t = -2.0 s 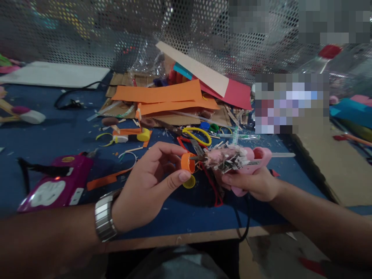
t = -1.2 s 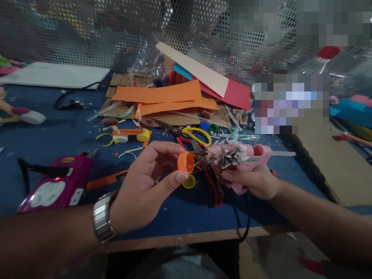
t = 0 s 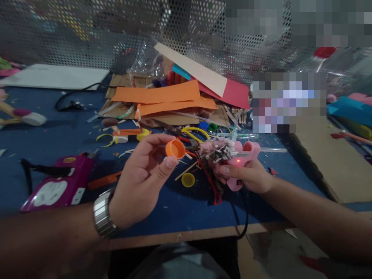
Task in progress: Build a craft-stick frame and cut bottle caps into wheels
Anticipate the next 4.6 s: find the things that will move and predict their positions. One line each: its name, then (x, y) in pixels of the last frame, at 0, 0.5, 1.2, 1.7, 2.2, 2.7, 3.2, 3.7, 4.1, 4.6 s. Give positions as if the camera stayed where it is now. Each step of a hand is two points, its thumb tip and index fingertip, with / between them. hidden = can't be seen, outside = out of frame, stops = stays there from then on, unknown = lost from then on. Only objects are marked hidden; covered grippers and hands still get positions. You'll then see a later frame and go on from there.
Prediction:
orange bottle cap: (175, 150) (190, 197) (186, 221) (183, 163) (187, 163) (190, 165) (193, 169) (192, 169) (195, 172) (196, 172)
yellow bottle cap: (188, 180) hidden hidden (208, 162) (217, 160) (208, 165) (207, 167) (207, 170) (206, 173) (205, 175)
pink hot glue gun: (232, 154) (228, 150) (198, 158) (246, 145) (247, 143) (240, 148) (241, 150) (242, 152) (240, 156) (237, 160)
left hand: (178, 157)/(174, 142) (194, 203)/(190, 176) (193, 241)/(189, 212) (187, 170)/(183, 155) (192, 168)/(186, 156) (193, 171)/(189, 158) (195, 176)/(193, 161) (196, 176)/(193, 161) (199, 179)/(194, 163) (200, 181)/(194, 166)
right hand: (216, 169)/(216, 169) (203, 172)/(202, 166) (189, 188)/(195, 173) (208, 172)/(222, 151) (215, 170)/(226, 149) (206, 183)/(217, 157) (207, 182)/(218, 160) (204, 190)/(214, 165) (205, 198)/(216, 166) (200, 200)/(216, 167)

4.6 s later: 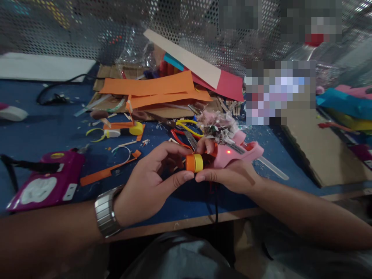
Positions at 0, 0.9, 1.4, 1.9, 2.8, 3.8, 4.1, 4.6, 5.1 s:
orange bottle cap: (190, 163) (188, 160) (188, 160) (189, 161) (189, 159) (193, 164) (193, 159) (192, 154) (185, 149)
yellow bottle cap: (198, 163) (196, 160) (196, 160) (196, 161) (190, 166) (193, 172) (192, 166) (191, 161) (184, 157)
pink hot glue gun: (230, 147) (230, 145) (231, 144) (228, 143) (227, 149) (231, 156) (229, 154) (228, 147) (229, 132)
left hand: (195, 171)/(189, 157) (194, 168)/(188, 153) (192, 170)/(190, 158) (193, 172)/(190, 160) (191, 173)/(187, 157) (190, 174)/(182, 156) (195, 173)/(185, 157) (191, 165)/(188, 156) (186, 158)/(181, 149)
right hand: (194, 187)/(210, 156) (196, 179)/(212, 159) (195, 174)/(206, 161) (194, 175)/(210, 157) (187, 176)/(200, 161) (187, 178)/(202, 169) (187, 176)/(202, 167) (189, 176)/(204, 158) (203, 159)/(203, 140)

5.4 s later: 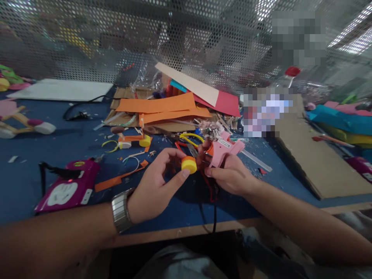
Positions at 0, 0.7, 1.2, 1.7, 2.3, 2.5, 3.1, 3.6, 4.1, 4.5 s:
orange bottle cap: (189, 159) (190, 158) (191, 160) (194, 161) (189, 157) (187, 156) (160, 147) (164, 149) stops
yellow bottle cap: (189, 166) (186, 164) (188, 165) (191, 168) (192, 171) (188, 163) (161, 153) stops
pink hot glue gun: (222, 146) (250, 151) (268, 166) (252, 166) stops
left hand: (190, 167)/(186, 159) (186, 165)/(187, 157) (187, 165)/(188, 158) (190, 169)/(188, 158) (193, 173)/(187, 158) (188, 169)/(181, 151) (211, 256)/(182, 250) (196, 233)/(200, 244) (196, 232)/(202, 243) (196, 232)/(202, 242)
right hand: (204, 175)/(202, 153) (241, 151)/(237, 149) (263, 158)/(258, 159) (268, 161)/(268, 167) (190, 179)/(181, 163) (188, 163)/(182, 152) (161, 155)/(157, 145) (164, 156)/(159, 145) (169, 156)/(167, 146) (184, 134)/(180, 134)

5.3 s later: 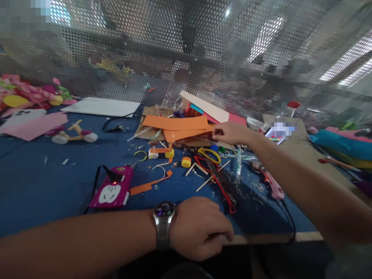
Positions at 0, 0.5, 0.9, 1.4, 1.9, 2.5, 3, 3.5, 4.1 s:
blue bottle cap: (214, 147) (218, 148) (220, 146) (211, 169) (213, 168) (216, 173) (201, 159) (199, 161) (205, 164)
green bottle cap: hidden hidden hidden hidden (219, 165) hidden hidden (229, 157) (229, 157)
red and black utility knife: (221, 185) (221, 185) (221, 185) (221, 185) (221, 185) (221, 185) (228, 183) (234, 175) (239, 189)
left hand: (222, 240)/(228, 245) (223, 235)/(229, 243) (226, 198)/(222, 179) (215, 171)/(210, 170) (217, 172)/(206, 171) (216, 180)/(209, 170) (203, 164)/(197, 156) (201, 164)/(198, 156) (207, 178)/(205, 163)
right hand: (215, 138)/(212, 137) (219, 153)/(213, 147) (221, 148)/(218, 140) (213, 174)/(206, 174) (216, 166)/(207, 162) (214, 162)/(214, 160) (214, 171)/(207, 156) (221, 161)/(204, 172) (218, 173)/(216, 185)

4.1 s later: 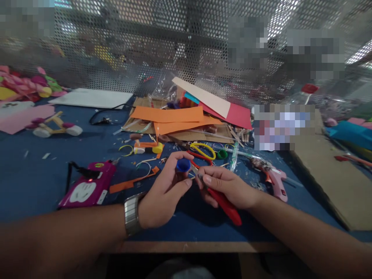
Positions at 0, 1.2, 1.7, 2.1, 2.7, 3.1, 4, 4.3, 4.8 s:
blue bottle cap: (183, 165) (182, 164) (183, 167) (182, 164) (186, 174) (186, 176) (186, 176) (184, 173) (183, 173)
red and black utility knife: (220, 198) (220, 195) (216, 190) (217, 193) (217, 203) (215, 206) (215, 205) (218, 201) (220, 203)
left hand: (191, 179)/(191, 161) (192, 171)/(190, 160) (193, 170)/(191, 163) (192, 170)/(191, 159) (200, 183)/(197, 174) (198, 188)/(195, 177) (198, 184)/(195, 175) (198, 181)/(192, 171) (199, 182)/(192, 172)
right hand: (201, 175)/(201, 188) (200, 174)/(200, 188) (200, 165)/(196, 180) (204, 177)/(199, 190) (199, 193)/(201, 206) (198, 199)/(206, 207) (196, 196)/(206, 204) stops

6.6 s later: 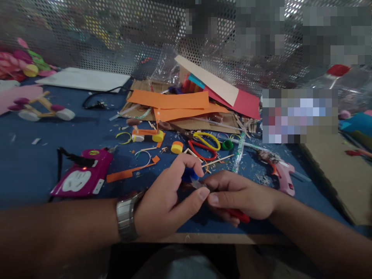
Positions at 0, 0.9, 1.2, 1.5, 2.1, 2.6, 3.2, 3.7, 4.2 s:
blue bottle cap: (190, 175) (185, 169) (190, 174) (195, 176) (187, 174) (193, 178) (189, 175) (189, 175) (197, 179)
left hand: (203, 188)/(201, 177) (203, 184)/(196, 170) (203, 187)/(201, 175) (204, 189)/(205, 179) (206, 188)/(198, 176) (204, 189)/(205, 178) (209, 189)/(198, 177) (207, 187)/(200, 175) (207, 194)/(207, 180)

